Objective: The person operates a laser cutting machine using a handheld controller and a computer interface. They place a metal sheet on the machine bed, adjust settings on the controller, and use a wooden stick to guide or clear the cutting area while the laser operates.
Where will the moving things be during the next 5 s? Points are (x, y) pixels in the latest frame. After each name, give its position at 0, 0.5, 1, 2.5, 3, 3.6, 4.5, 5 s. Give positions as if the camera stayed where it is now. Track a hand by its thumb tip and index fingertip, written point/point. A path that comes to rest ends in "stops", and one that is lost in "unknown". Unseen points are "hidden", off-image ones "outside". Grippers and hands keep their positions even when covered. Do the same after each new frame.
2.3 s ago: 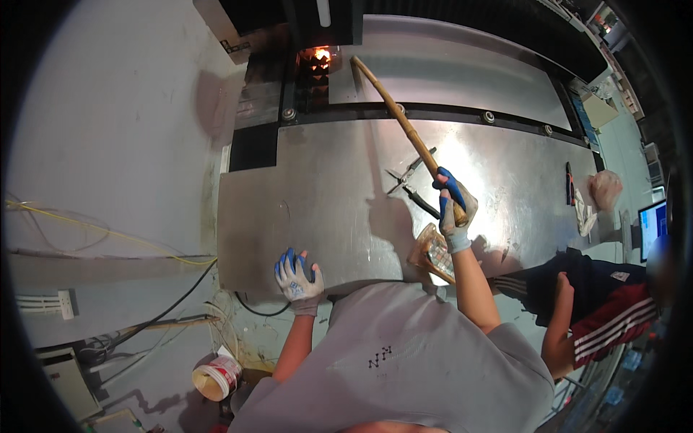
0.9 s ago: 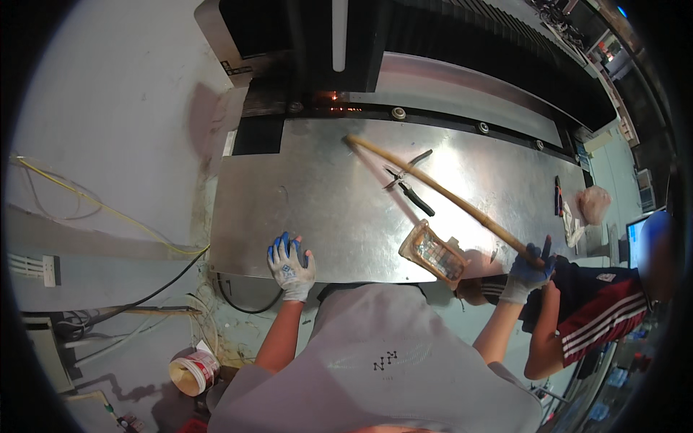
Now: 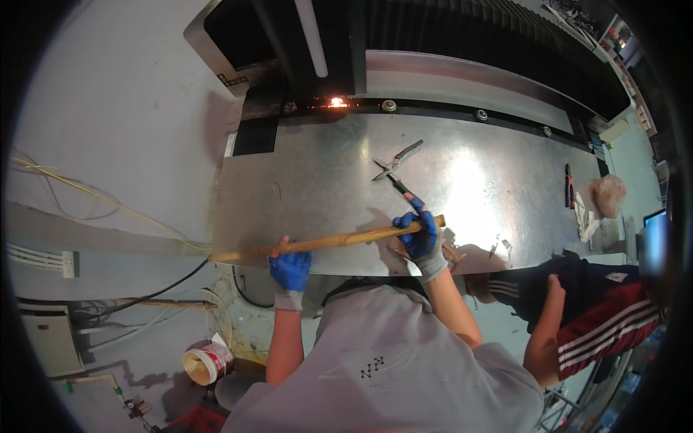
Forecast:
bamboo stick: (328, 241) (316, 272) (335, 136) (596, 271) (588, 263) (587, 262) (585, 254) (586, 250)
left hand: (272, 252)/(285, 241) (260, 282)/(270, 274) (324, 236)/(316, 222) (271, 245)/(263, 236) stops
right hand: (427, 207)/(407, 196) (402, 249)/(400, 227) (454, 219)/(459, 214) (499, 244)/(507, 255) (495, 247)/(512, 260) (496, 247)/(511, 258) (498, 246)/(510, 255) (500, 243)/(496, 249)

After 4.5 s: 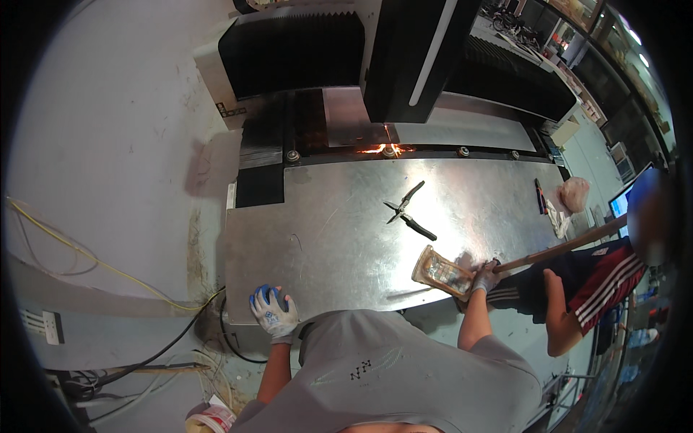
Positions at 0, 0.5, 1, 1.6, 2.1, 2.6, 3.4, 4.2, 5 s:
bamboo stick: (565, 247) (565, 243) (572, 214) (564, 261) (565, 253) (556, 236) (540, 201) (534, 195) (513, 185)
large metal sheet: (444, 124) (444, 124) (444, 124) (420, 105) (419, 99) (437, 110) (437, 110) (424, 106) (419, 105)
left hand: (288, 298)/(277, 290) (284, 295)/(275, 290) (331, 171)/(336, 174) (342, 144)/(344, 151) (340, 141)/(343, 146) (367, 170)/(368, 171) (429, 285)/(418, 262) (337, 147)/(342, 151) (330, 147)/(331, 152)
right hand: (490, 260)/(501, 266) (491, 258)/(487, 264) (490, 259)/(485, 267) (481, 287)/(489, 281) (490, 278)/(488, 276) (483, 274)/(484, 273) (481, 271)/(483, 270) (485, 267)/(488, 270) (483, 267)/(486, 265)

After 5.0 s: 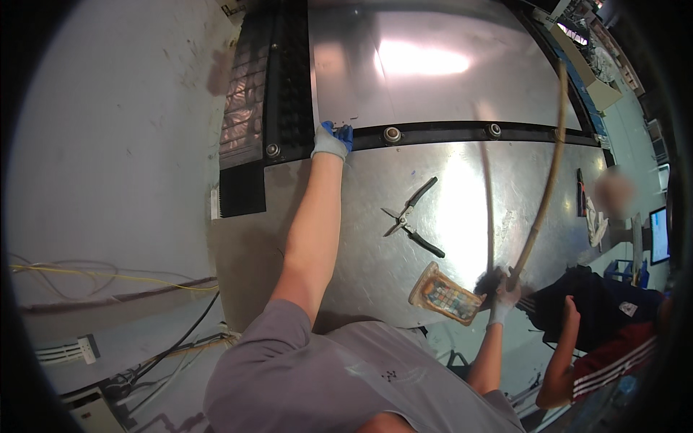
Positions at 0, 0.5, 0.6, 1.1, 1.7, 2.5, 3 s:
bamboo stick: (552, 176) (420, 187) (417, 193) (410, 195) stops
large metal sheet: (433, 67) (428, 66) (428, 65) (430, 56) stops
right hand: (503, 272)/(508, 269) (451, 297)/(456, 279) (446, 299)/(451, 280) (434, 299)/(442, 282) stops

